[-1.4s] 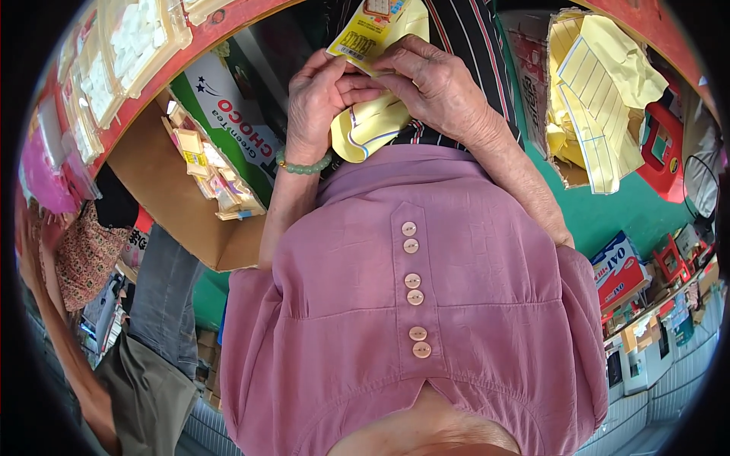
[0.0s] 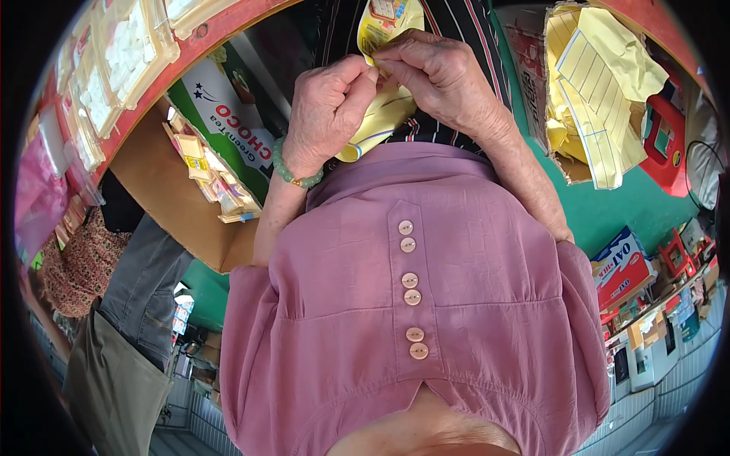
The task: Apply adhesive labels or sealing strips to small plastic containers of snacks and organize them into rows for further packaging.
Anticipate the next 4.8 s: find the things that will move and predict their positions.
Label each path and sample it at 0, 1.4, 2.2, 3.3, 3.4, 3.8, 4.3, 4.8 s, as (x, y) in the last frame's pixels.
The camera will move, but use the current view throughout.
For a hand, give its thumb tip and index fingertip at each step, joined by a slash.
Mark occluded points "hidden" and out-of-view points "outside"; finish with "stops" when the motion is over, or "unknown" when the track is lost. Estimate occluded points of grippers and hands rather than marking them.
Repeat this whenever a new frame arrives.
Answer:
yellow printed label with barcode: (381, 25) (381, 31) (388, 31) (386, 33) (386, 33) (389, 38) (381, 29) (369, 89)
left hand: (374, 76)/(370, 79) (367, 70)/(378, 80) (375, 78)/(376, 92) (379, 77)/(378, 90) (379, 77)/(378, 91) (383, 81)/(379, 96) (374, 85)/(377, 82) (364, 113)/(353, 115)
right hand: (387, 66)/(379, 54) (382, 66)/(379, 54) (391, 71)/(385, 61) (393, 69)/(383, 63) (392, 69)/(382, 63) (393, 76)/(386, 67) (390, 68)/(389, 63) (387, 89)/(379, 78)

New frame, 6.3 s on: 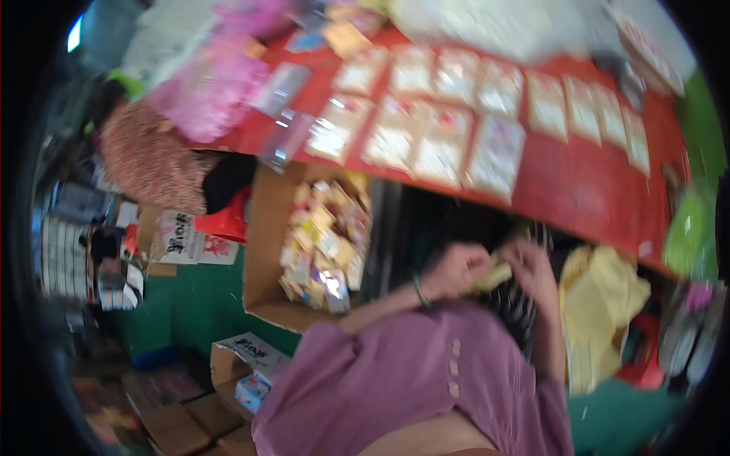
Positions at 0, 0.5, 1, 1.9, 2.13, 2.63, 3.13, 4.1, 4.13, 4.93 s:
left hand: (489, 267)/(486, 267) (485, 258)/(481, 261) (486, 252)/(486, 256) (478, 274)/(481, 283) (479, 273)/(484, 281) (481, 277)/(482, 285) (482, 279)/(483, 286) (484, 284)/(481, 285) (485, 284)/(481, 284) (474, 271)/(474, 276)
right hand: (504, 253)/(506, 255) (512, 255)/(506, 250) (508, 247)/(501, 244) (499, 270)/(510, 238) (503, 279)/(503, 276) (490, 287)/(489, 283) (492, 287)/(489, 282) (497, 291)/(494, 287) (496, 290)/(493, 287) (487, 283)/(485, 279)

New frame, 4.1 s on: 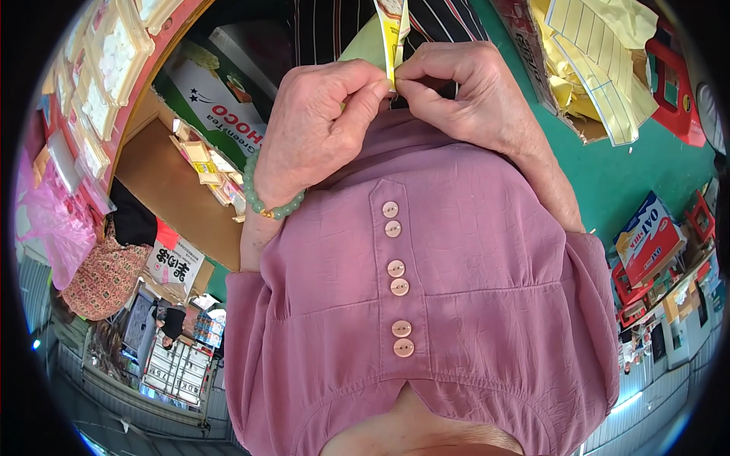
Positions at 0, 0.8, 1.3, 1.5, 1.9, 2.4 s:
yellow printed label with barcode: (391, 31) (367, 36) (344, 28) (319, 24) (299, 26) (300, 20)
left hand: (378, 91)/(374, 95) (345, 84)/(355, 88) (306, 65)/(323, 65) (281, 59)/(296, 34) (300, 67)/(294, 56) (298, 69)/(300, 61)
right hand: (412, 86)/(403, 84) (385, 85)/(377, 81) (393, 70)/(375, 48) (367, 72)/(345, 24) (339, 69)/(316, 29) (329, 59)/(309, 43)

